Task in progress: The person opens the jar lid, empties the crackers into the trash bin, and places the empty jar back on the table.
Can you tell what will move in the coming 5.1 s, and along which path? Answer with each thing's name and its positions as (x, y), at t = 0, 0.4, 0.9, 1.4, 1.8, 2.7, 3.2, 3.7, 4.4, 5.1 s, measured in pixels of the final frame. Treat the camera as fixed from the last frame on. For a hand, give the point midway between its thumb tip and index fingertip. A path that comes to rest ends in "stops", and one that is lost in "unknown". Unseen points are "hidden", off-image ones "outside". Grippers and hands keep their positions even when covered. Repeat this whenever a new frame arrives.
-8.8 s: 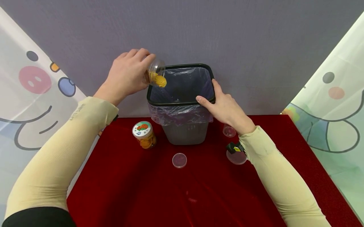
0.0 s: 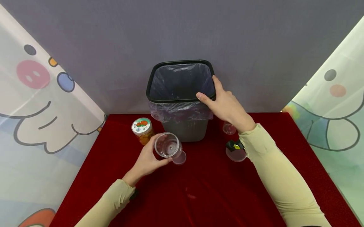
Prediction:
wide clear plastic jar: (169, 147) (194, 149) (204, 149) stops
clear jar of crackers: (145, 136) (145, 136) (145, 136) (145, 136) (145, 136) (145, 136) (146, 135) (146, 135) (148, 142) (171, 160)
white lid with orange fruit picture: (142, 126) (142, 126) (142, 126) (142, 126) (142, 126) (142, 126) (142, 125) (142, 126) (144, 132) (167, 151)
left hand: (167, 148) (195, 151) (204, 150) (202, 150) (188, 145) (133, 128) (137, 130) (141, 132) (143, 138) (168, 157)

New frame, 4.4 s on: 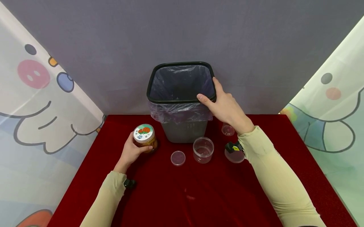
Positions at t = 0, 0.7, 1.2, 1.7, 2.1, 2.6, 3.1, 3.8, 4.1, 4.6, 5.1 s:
clear jar of crackers: (148, 143) (171, 161) (192, 176) (197, 176) stops
white lid with orange fruit picture: (144, 133) (167, 152) (190, 165) (195, 168) stops
left hand: (143, 139) (168, 158) (190, 172) (196, 175) stops
right hand: (207, 84) (208, 84) (208, 84) (210, 85) (215, 100) (208, 141) (197, 167) (194, 172) stops

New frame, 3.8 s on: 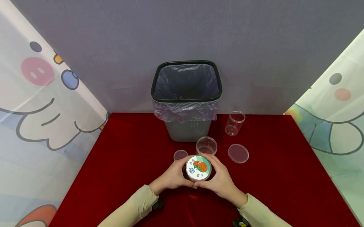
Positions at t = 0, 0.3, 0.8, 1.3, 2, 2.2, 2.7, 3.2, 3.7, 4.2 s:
right hand: (197, 172) (198, 171) (199, 171) (199, 170) (201, 172) (199, 171) (198, 171) (198, 171) (198, 171) (204, 170)

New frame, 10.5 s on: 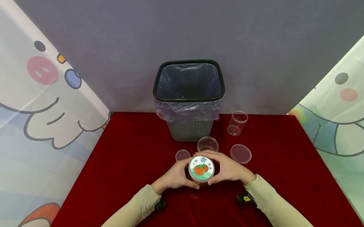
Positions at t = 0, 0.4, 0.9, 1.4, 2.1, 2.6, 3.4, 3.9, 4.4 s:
white lid with orange fruit picture: (201, 169) (201, 169) (201, 169) (201, 169) (201, 168) (202, 168) (224, 162) (235, 167) (237, 173)
right hand: (202, 171) (206, 170) (205, 169) (201, 172) (201, 172) (202, 171) (227, 166) (238, 170) (240, 177)

